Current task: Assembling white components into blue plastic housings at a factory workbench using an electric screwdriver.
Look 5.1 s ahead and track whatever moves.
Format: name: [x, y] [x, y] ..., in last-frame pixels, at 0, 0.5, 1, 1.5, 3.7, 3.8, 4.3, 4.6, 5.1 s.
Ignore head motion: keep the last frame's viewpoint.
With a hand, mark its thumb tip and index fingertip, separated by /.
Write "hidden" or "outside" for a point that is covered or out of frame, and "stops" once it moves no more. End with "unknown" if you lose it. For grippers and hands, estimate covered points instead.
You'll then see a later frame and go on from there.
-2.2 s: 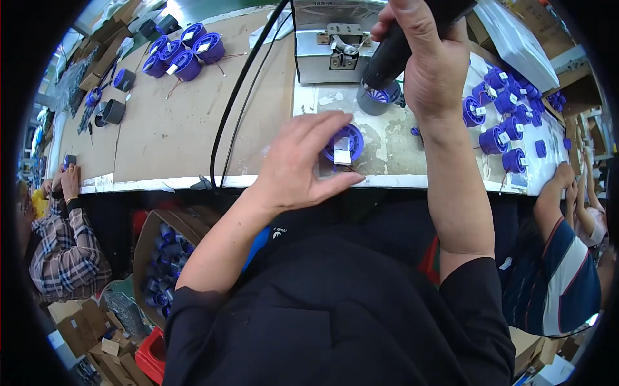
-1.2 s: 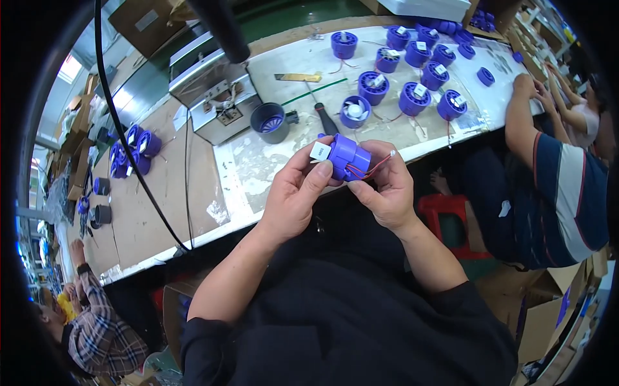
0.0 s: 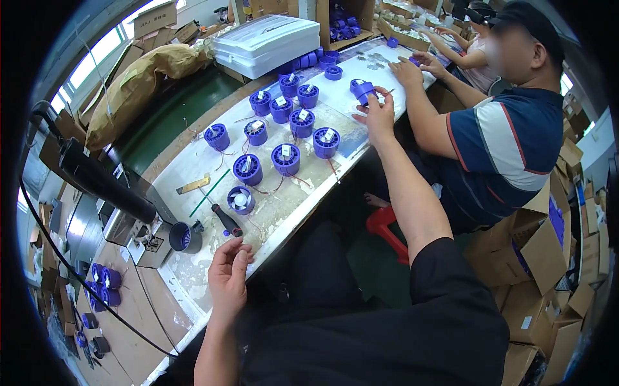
blue plastic housing with white component: [364, 92] [359, 92] [338, 103] stops
left hand: [244, 253]/[242, 239] [245, 254]/[243, 240] [249, 256]/[247, 242] [257, 274]/[262, 273] [166, 304]/[193, 290] [167, 306]/[195, 292] [163, 301]/[189, 283] [206, 290]/[206, 275] [212, 301]/[231, 295]
right hand: [369, 97]/[375, 88] [366, 96]/[370, 89] [365, 105]/[381, 101] [349, 204]/[349, 197] [219, 304]/[209, 312] [219, 304]/[209, 313] [229, 304]/[219, 310] [239, 294]/[229, 296] [235, 295]/[224, 299]

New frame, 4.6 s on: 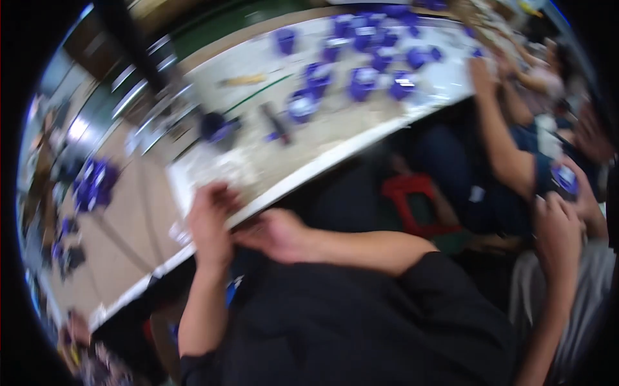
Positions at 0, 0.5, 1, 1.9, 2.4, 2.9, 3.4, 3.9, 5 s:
blue plastic housing with white component: [363, 83] [363, 83] [363, 83] [363, 83] [363, 83] [363, 83] [363, 83] [363, 83] [245, 165]
left hand: [220, 201]/[225, 183] [227, 214]/[250, 212] [184, 199]/[200, 192] [195, 190]/[205, 186] [206, 193]/[213, 189] [201, 187]/[210, 186] [204, 193]/[215, 197] [204, 192]/[213, 196] [205, 193]/[199, 182]
right hand: [253, 215]/[240, 215] [248, 215]/[233, 216] [250, 228]/[244, 234] [279, 44]/[246, 62] outside/[140, 17] outside [312, 117]/[323, 84] [311, 113]/[323, 76] [246, 186]/[231, 133]

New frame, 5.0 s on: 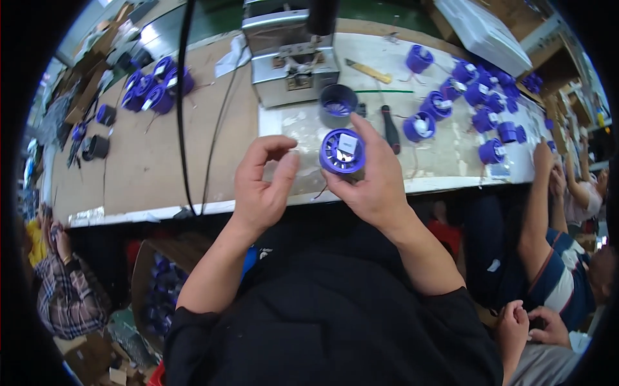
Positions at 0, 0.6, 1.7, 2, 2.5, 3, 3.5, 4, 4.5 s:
black electric screwdriver: [323, 15] [323, 15] [323, 15] [323, 15] [323, 15] [323, 15] [323, 15] [323, 15] outside
blue plastic housing with white component: [343, 152] [321, 162] [322, 161] [322, 165] [323, 168] [323, 165] stops
left hand: [295, 160]/[292, 145] [324, 186]/[314, 137] [323, 187]/[313, 140] [323, 185]/[314, 140] [327, 190]/[317, 141] [325, 187]/[315, 138] [317, 184]/[314, 139] stops
right hand: [334, 172]/[352, 117] [321, 185]/[327, 129] [326, 193]/[311, 158] [347, 160]/[345, 133] [335, 167]/[329, 148] [336, 170]/[330, 148] [327, 188]/[319, 176] [411, 33]/[387, 7] outside

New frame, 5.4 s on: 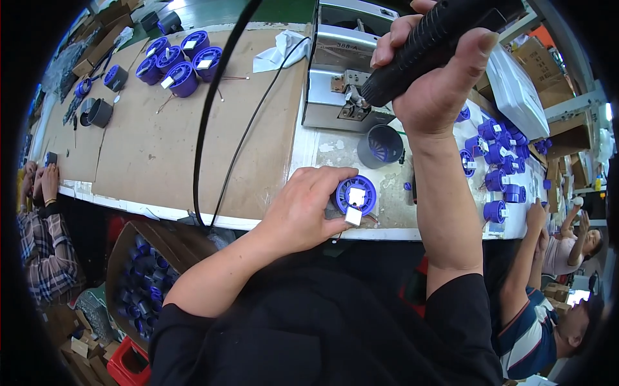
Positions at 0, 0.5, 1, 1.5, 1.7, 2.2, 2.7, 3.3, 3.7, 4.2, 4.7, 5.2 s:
black electric screwdriver: [430, 46] [443, 31] [450, 15] [489, 52] [485, 54] [457, 47] [445, 45] [467, 153] [461, 149] [461, 145] [462, 139] [471, 73]
right hand: [490, 37]/outside [451, 28]/outside [425, 24]/[537, 12] [485, 51]/[565, 49] [490, 47]/[509, 10] [513, 76]/[422, 11] [505, 69]/[406, 6] [540, 232]/[449, 101] [516, 237]/[428, 109] [507, 230]/[401, 129] [499, 202]/[377, 129] [535, 124]/[439, 36]

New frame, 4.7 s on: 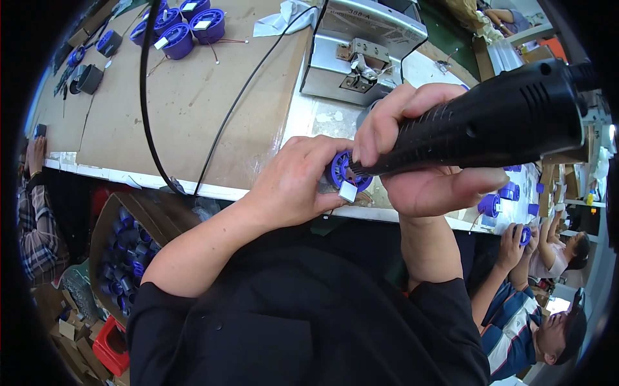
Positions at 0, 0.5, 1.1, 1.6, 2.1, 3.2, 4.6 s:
black electric screwdriver: [474, 125] [488, 65] [470, 49] [495, 121] [487, 118] [476, 122] [491, 142]
left hand: [337, 195]/[351, 151] [340, 194]/[348, 149] [342, 194]/[347, 153] [339, 192]/[348, 148] [341, 178]/[348, 139] [334, 171]/[342, 164] [330, 194]/[355, 144]
right hand: [514, 194]/[389, 100] [551, 124]/[463, 18] [527, 73]/[431, 0] [549, 193]/[491, 77] [564, 204]/[495, 52] [551, 216]/[468, 46] [535, 230]/[476, 97]

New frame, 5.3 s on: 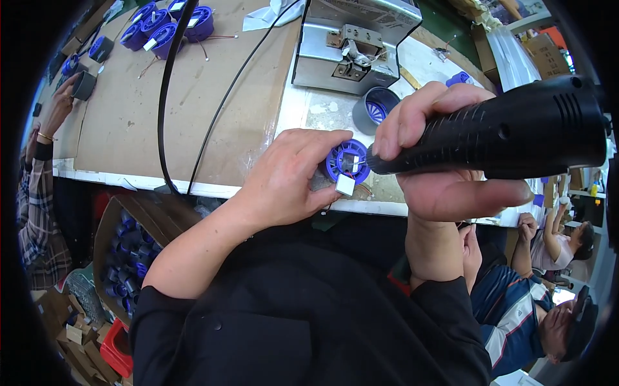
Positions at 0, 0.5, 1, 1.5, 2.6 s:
black electric screwdriver: [491, 133] [488, 138] [415, 67] [394, 11] [394, 11]
blue plastic housing with white component: [346, 163] [346, 164] [343, 151] [333, 124] [343, 135]
blue housing in gray shell: [495, 215] [495, 215] [495, 215] [495, 215] [316, 242]
left hand: [325, 188]/[348, 138] [330, 187]/[348, 139] [326, 176]/[336, 122] [323, 148]/[309, 93] [310, 249]/[324, 188]
right hand: [529, 239]/[435, 100] [527, 238]/[418, 114] [540, 142]/[455, 42] [428, 194]/[464, 167] [347, 266]/[384, 248]

